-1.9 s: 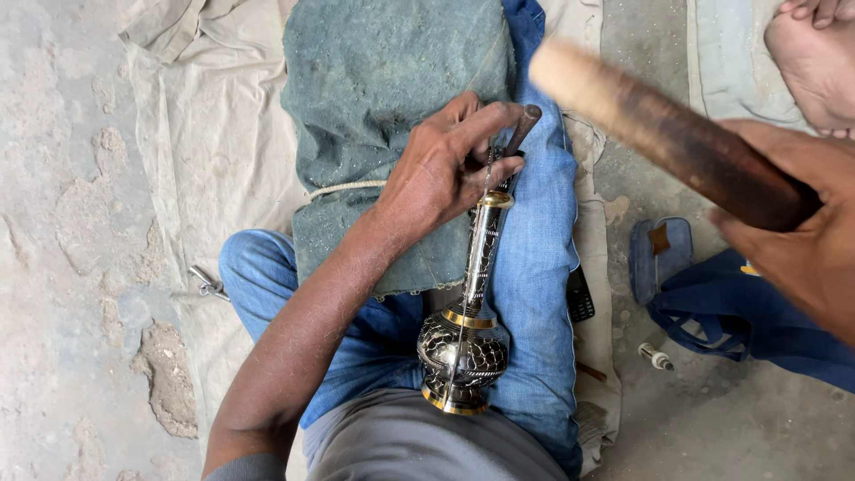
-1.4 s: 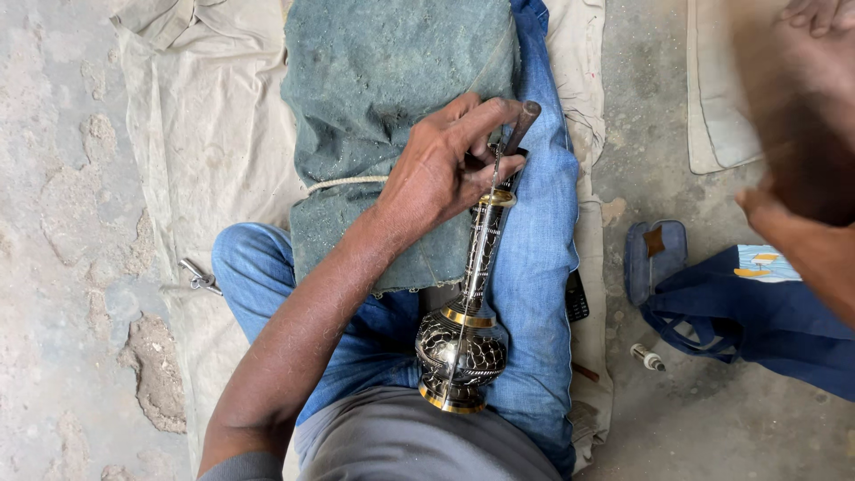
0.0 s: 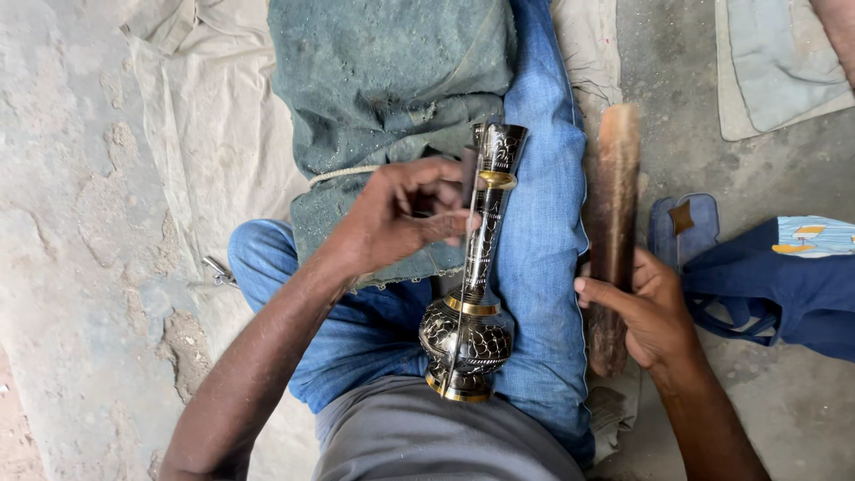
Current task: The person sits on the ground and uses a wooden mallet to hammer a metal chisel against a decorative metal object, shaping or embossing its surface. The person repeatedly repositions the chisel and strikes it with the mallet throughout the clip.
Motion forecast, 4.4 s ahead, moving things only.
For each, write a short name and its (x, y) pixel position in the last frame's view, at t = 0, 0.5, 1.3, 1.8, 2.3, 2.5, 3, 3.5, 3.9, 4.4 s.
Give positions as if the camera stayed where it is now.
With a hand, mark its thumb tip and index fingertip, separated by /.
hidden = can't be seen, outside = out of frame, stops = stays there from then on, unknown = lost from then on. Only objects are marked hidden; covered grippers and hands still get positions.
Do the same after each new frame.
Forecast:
wooden mallet stick: (612, 240) (744, 198) (747, 116) (787, 126) (787, 127) (688, 149) (775, 125) (761, 112) (806, 113) (734, 110)
metal chisel: (469, 180) (514, 166) (522, 150) stops
left hand: (472, 222)/(481, 193) (514, 194)/(517, 156) (519, 181)/(519, 136) (522, 180)/(528, 132) (521, 176)/(525, 128) (521, 180)/(525, 131) (524, 180)/(527, 128) (519, 178)/(518, 128) (520, 177)/(514, 133) (519, 177)/(510, 142)
right hand: (583, 282)/(593, 257) (648, 268)/(672, 238) (708, 202)/(710, 171) (707, 195)/(724, 145) (710, 196)/(723, 154) (710, 202)/(711, 148) (709, 194)/(723, 143) (715, 202)/(727, 162) (728, 183)/(747, 133) (742, 201)/(749, 160)

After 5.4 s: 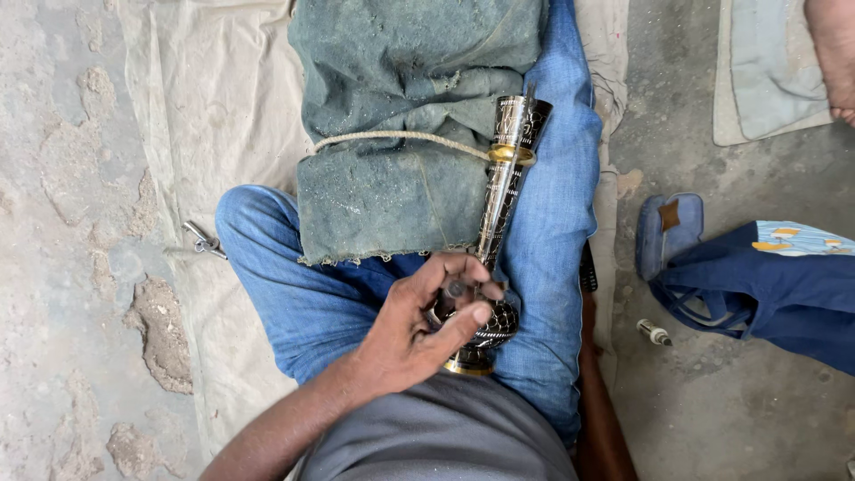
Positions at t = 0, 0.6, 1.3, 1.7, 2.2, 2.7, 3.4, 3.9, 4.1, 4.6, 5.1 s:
wooden mallet stick: hidden hidden hidden hidden hidden hidden (720, 213) (671, 153) (675, 145) (607, 152) (610, 141)
metal chisel: (456, 290) (407, 223) (359, 262) (302, 286) (348, 256) (426, 153) (445, 145) (449, 169) (446, 171) (441, 168) (439, 156)
engraved black and gold metal ewer: (484, 261) (467, 264) (442, 304) (390, 305) (362, 325) stops
left hand: (478, 300)/(480, 273) (440, 218)/(454, 213) (382, 260)/(405, 251) (338, 275)/(348, 270) (324, 273)/(342, 243) (434, 183)/(436, 133) (446, 182)/(444, 142) (443, 198)/(458, 152) (440, 196)/(459, 148) (438, 192)/(451, 145) (439, 187)/(443, 133)
right hand: (544, 276)/(546, 258) (549, 265)/(559, 237) (498, 309)/(495, 297) (438, 316)/(449, 308) (620, 259)/(631, 250) (515, 169)/(532, 154) (618, 274)/(650, 251) (639, 219)/(646, 187) (638, 217)/(649, 180) (642, 201)/(651, 168) (644, 191)/(657, 164)

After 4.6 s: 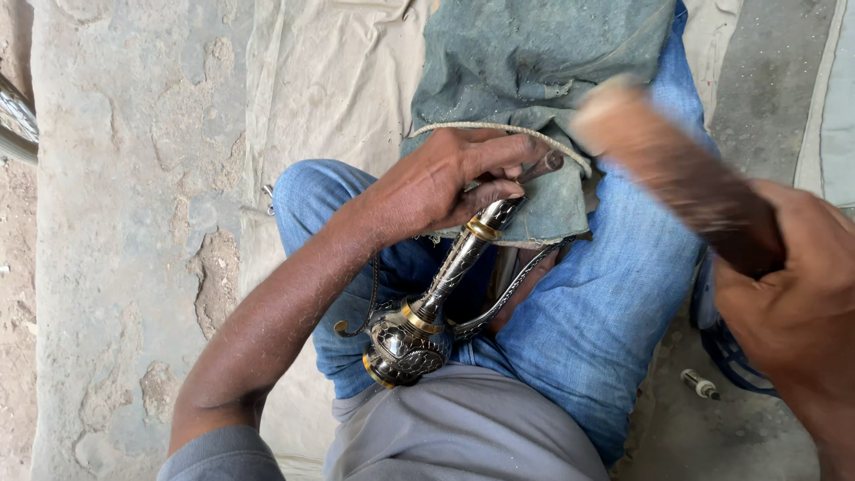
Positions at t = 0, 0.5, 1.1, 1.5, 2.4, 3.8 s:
wooden mallet stick: (695, 187) (700, 176) (686, 165) (706, 158) outside (699, 201)
metal chisel: (533, 171) (532, 161) (527, 159) (529, 158) (531, 150) (530, 198)
left hand: (525, 194)/(548, 152) (525, 190)/(542, 140) (523, 185)/(532, 141) (527, 181)/(538, 133) (529, 174)/(527, 138) (516, 219)/(543, 178)
right hand: (724, 240)/(741, 208) (728, 230)/(748, 205) (729, 227)/(751, 195) (727, 225)/(752, 179) (771, 211)/(788, 186) (650, 280)/(677, 248)

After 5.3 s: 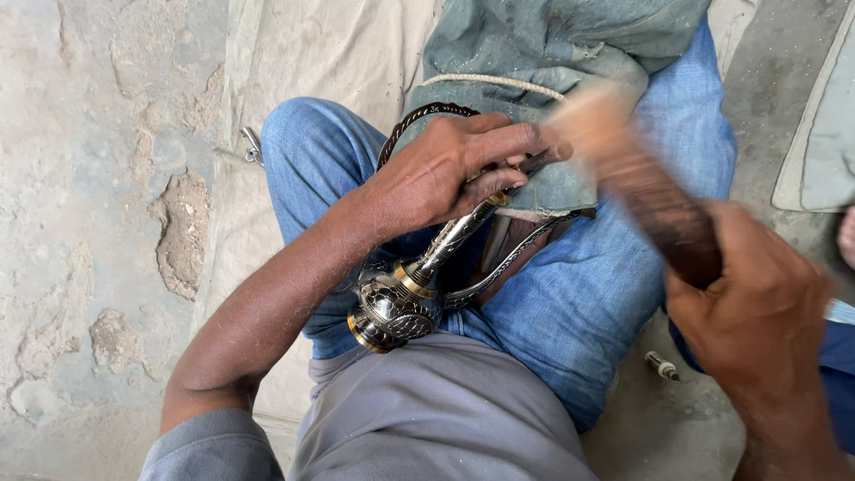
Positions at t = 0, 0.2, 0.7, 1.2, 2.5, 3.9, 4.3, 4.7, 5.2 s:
wooden mallet stick: (648, 194) (662, 198) (763, 174) (823, 233) (695, 240) (677, 352) (663, 345) (649, 324) (656, 320)
metal chisel: (534, 162) (534, 159) (538, 152) (533, 139) hidden hidden hidden (474, 268) (368, 205)
engraved black and gold metal ewer: (421, 271) (421, 271) (421, 271) (421, 271) (389, 232) (523, 282) (527, 289) (504, 292) (478, 255)
left hand: (524, 182)/(553, 138) (527, 181)/(555, 128) (528, 177)/(553, 126) (529, 171)/(541, 116) (409, 211)/(407, 183) (549, 227)/(571, 255) (539, 219)/(582, 265) (497, 257)/(488, 256) (385, 208)/(414, 213)
right hand: (658, 242)/(692, 213) (676, 237)/(709, 209) (707, 243)/(741, 219) (741, 230)/(770, 216) (617, 268)/(641, 253) (650, 344)/(652, 333) (642, 340)/(635, 325) (616, 326)/(613, 308) (621, 317)/(622, 303)

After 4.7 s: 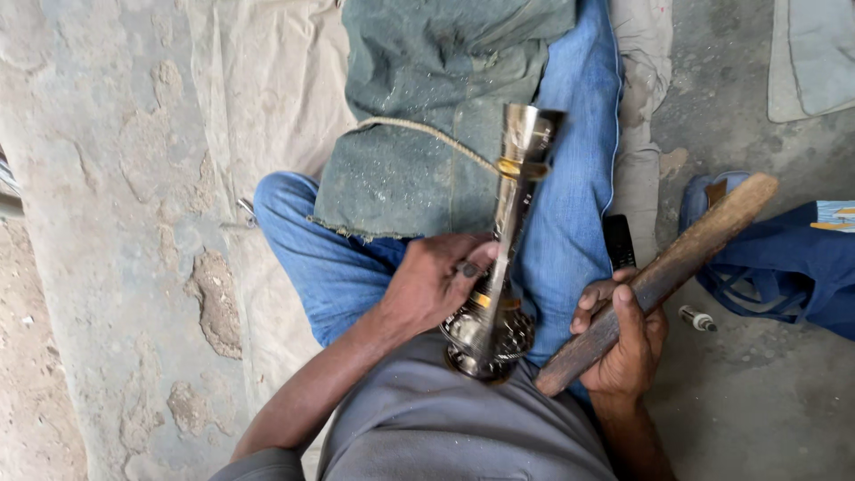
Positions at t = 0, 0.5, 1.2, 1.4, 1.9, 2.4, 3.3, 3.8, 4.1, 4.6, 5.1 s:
wooden mallet stick: (657, 281) (663, 274) (688, 288) (653, 278) (658, 270) (704, 224) (744, 131) (754, 126) (823, 97) (723, 158) (754, 105)
metal chisel: (468, 270) (343, 243) (473, 178) (441, 183) (457, 176) (471, 185) (539, 185) (533, 181) (533, 175) (535, 171) (536, 167)
engraved black and gold metal ewer: (497, 287) (448, 263) (504, 220) (495, 227) stops
left hand: (484, 255)/(480, 254) (359, 241)/(388, 238) (504, 161)/(534, 167) (474, 166)/(501, 163) (478, 186)/(494, 156) (495, 207)/(516, 172) (537, 215)/(544, 165) (534, 215)/(536, 164) (534, 209)/(534, 158) (538, 209)/(537, 157) (534, 202)/(539, 154)
right hand: (624, 291)/(618, 273) (627, 281)/(626, 265) (666, 284)/(659, 269) (631, 279)/(624, 263) (626, 292)/(627, 261) (666, 279)/(678, 222) (767, 205)/(760, 188) (782, 220)/(758, 186) (801, 214)/(772, 183) (800, 195)/(798, 187) (799, 175)/(805, 158)

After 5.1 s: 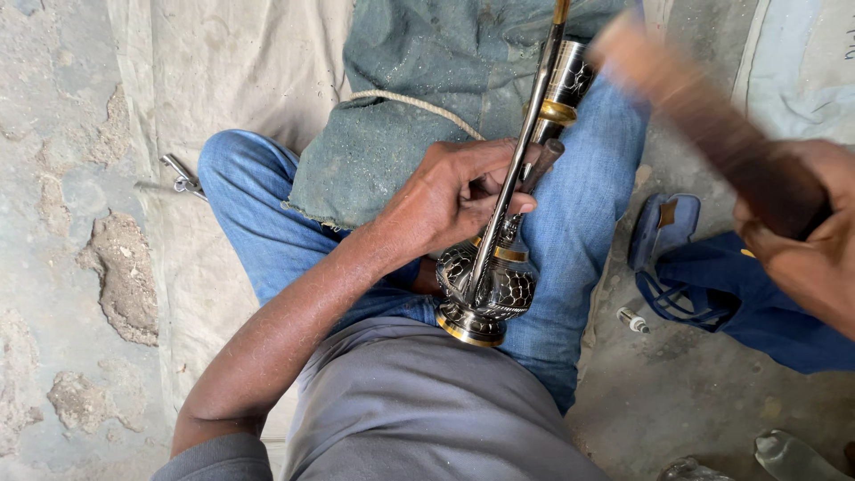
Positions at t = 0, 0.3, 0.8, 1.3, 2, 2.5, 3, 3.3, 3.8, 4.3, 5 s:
wooden mallet stick: (721, 140) (830, 151) (813, 142) (756, 173) (816, 267) (813, 265) (852, 170) (802, 161) (749, 181) (816, 154) (768, 172)
metal chisel: (536, 171) (532, 169) (538, 179) (542, 182) (489, 148) (543, 167) (560, 166) stops
left hand: (528, 206)/(542, 158) (528, 210)/(516, 181) (540, 215)/(540, 179) (539, 216)/(548, 167) (532, 169)/(537, 137) (538, 200)/(541, 171) (543, 195)/(565, 151) (547, 194)/(565, 155) (550, 198)/(574, 150) (554, 195)/(574, 153) (554, 191)/(583, 145)
right hand: (744, 211)/(753, 196) (768, 201)/(777, 151) (746, 229)/(756, 252) (759, 259)/(761, 265) (763, 231)/(771, 240) (747, 274)/(808, 231) (752, 272)/(784, 240) (773, 253)/(799, 233) (768, 253)/(784, 214) (785, 266)/(803, 236) (791, 234)/(802, 211)

